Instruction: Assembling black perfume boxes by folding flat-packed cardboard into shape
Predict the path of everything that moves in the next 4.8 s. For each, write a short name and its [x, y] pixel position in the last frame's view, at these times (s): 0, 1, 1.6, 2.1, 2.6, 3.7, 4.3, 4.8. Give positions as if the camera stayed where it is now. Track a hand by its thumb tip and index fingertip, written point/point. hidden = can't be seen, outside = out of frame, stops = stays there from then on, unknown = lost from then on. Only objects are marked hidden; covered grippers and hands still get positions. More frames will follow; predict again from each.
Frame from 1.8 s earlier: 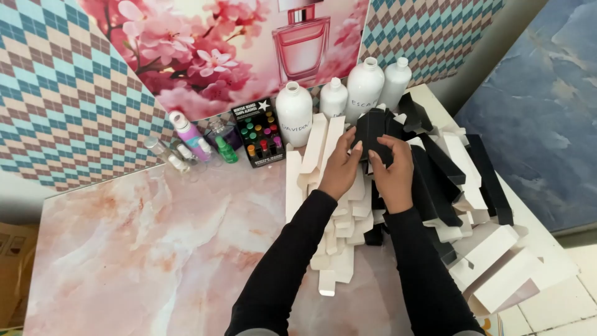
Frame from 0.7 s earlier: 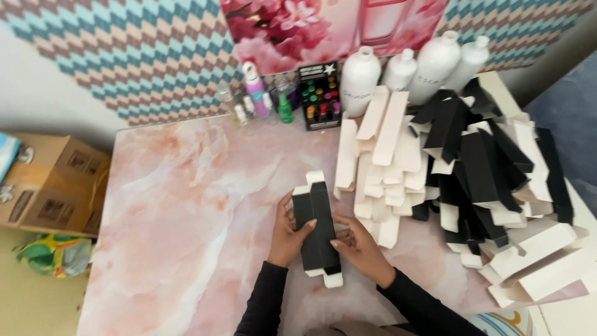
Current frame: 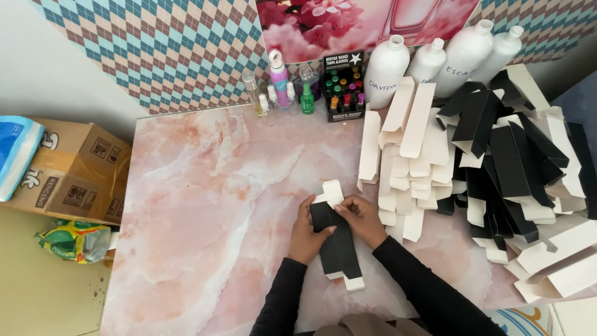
left hand: [334, 227]/[314, 194] [327, 207]/[321, 198] [334, 213]/[323, 199] [332, 211]/[331, 199] [327, 206]/[306, 183] [339, 262]/[319, 210] [344, 266]/[324, 212] [343, 265]/[324, 211]
right hand: [337, 205]/[340, 210] [333, 210]/[334, 196] [339, 196]/[339, 201] [333, 198]/[335, 194] [337, 207]/[344, 189] [346, 263]/[336, 259] [345, 218]/[341, 213] [361, 298]/[354, 276]

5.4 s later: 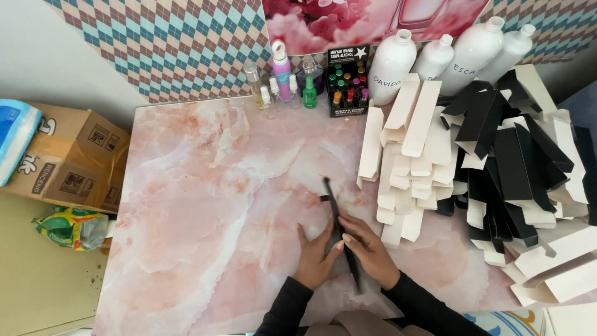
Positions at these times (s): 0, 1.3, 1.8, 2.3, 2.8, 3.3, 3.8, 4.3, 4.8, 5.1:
black cardboard perfume box: [342, 235] [336, 235] [337, 234] [338, 235] [336, 233] [336, 232] [337, 234] [331, 232] [336, 233] [331, 239]
left hand: [342, 242]/[333, 214] [340, 255]/[326, 203] [346, 249]/[326, 202] [346, 251]/[336, 206] [347, 248]/[335, 204] [340, 233]/[336, 206] [340, 234]/[332, 204] [338, 235]/[328, 207] [336, 235]/[334, 216] [332, 226]/[328, 211]
right hand: [345, 236]/[338, 217] [337, 209]/[328, 202] [359, 269]/[349, 266] [356, 209]/[348, 201] [370, 268]/[358, 254] [353, 266]/[340, 251] [349, 276]/[335, 269] [339, 233]/[340, 210] [349, 220]/[359, 191] [340, 222]/[344, 189]

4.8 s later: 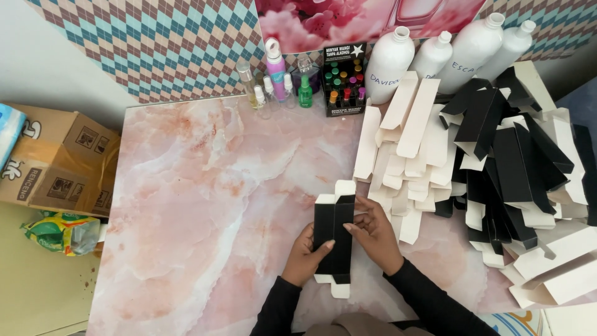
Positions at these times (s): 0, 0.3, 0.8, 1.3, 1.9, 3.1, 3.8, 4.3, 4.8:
black cardboard perfume box: [333, 239] [328, 246] [333, 252] [329, 258] [335, 262] [338, 263] [341, 264] [333, 253] [333, 258]
left hand: [333, 241]/[331, 221] [329, 232]/[325, 216] [336, 238]/[329, 219] [329, 232]/[322, 226] [336, 234]/[335, 231] [332, 230]/[332, 232] [332, 228]/[332, 234] [331, 239]/[330, 237] [337, 262]/[337, 256]
right hand: [347, 225]/[356, 195] [338, 227]/[341, 194] [342, 218]/[345, 214] [341, 230]/[336, 218] [346, 233]/[340, 225] [341, 228]/[337, 233] [346, 224]/[344, 227] [349, 240]/[343, 217] [353, 258]/[353, 237]

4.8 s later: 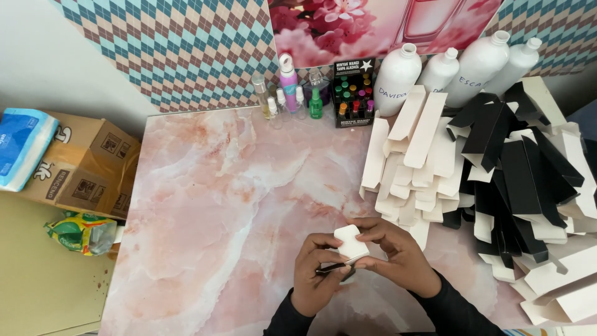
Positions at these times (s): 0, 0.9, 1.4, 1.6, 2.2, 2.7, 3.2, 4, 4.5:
black cardboard perfume box: [340, 261] [344, 268] [344, 253] [344, 252] [340, 248] [341, 253] [347, 250] [322, 220] [320, 210]
left hand: [344, 265]/[343, 259] [341, 238]/[320, 214] [354, 250]/[316, 211] [347, 250]/[323, 221] [324, 241]/[330, 234] [306, 229]/[303, 219] [359, 261]/[321, 211] [319, 222]/[319, 207] [331, 226]/[327, 204]
right hand: [359, 262]/[359, 241] [361, 232]/[355, 214] [365, 242]/[359, 231] [354, 245]/[345, 228] [343, 253]/[343, 222] [349, 257]/[359, 250] [331, 267]/[349, 201] [356, 224]/[348, 217] [342, 236]/[360, 241]

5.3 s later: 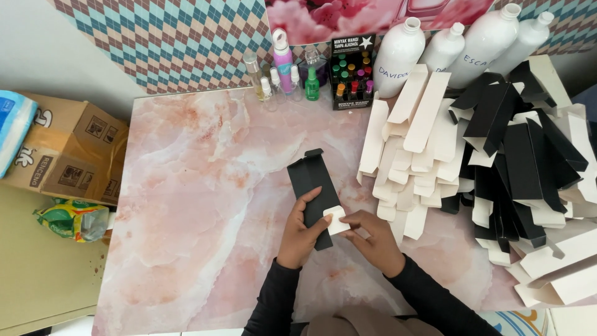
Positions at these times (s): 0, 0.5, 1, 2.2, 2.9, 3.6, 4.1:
black cardboard perfume box: [316, 197] [318, 203] [331, 195] [345, 211] [330, 238] [335, 224] [335, 233]
left hand: [329, 215]/[319, 188] [334, 226]/[324, 194] [322, 227]/[324, 218] [330, 236]/[317, 203] [333, 251]/[330, 225] [334, 250]/[313, 216] [331, 246]/[332, 223]
right hand: [340, 233]/[340, 221] [341, 233]/[339, 218] [342, 230]/[339, 216] [354, 220]/[365, 202] [345, 242]/[346, 231] [343, 237]/[342, 210] [347, 245]/[343, 223]

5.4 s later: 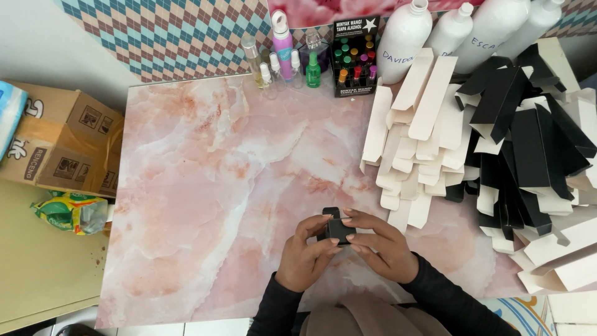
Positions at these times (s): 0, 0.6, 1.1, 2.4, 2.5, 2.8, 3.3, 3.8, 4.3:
black cardboard perfume box: [339, 231] [333, 197] [336, 221] [340, 225] [340, 225] [336, 225] [327, 228] [323, 223] [339, 223]
left hand: [335, 245]/[338, 238] [317, 231]/[310, 224] [343, 236]/[333, 214] [339, 236]/[339, 227] [338, 235]/[340, 231] [334, 236]/[338, 232] [334, 267]/[303, 210] [334, 262]/[309, 215] [338, 260]/[332, 223]
right hand: [357, 245]/[347, 237] [369, 230]/[399, 219] [349, 242]/[347, 211] [357, 234]/[349, 230] [357, 235]/[347, 231] [349, 239]/[343, 234] [332, 203]/[333, 172] [313, 211]/[312, 180] [341, 205]/[349, 194]

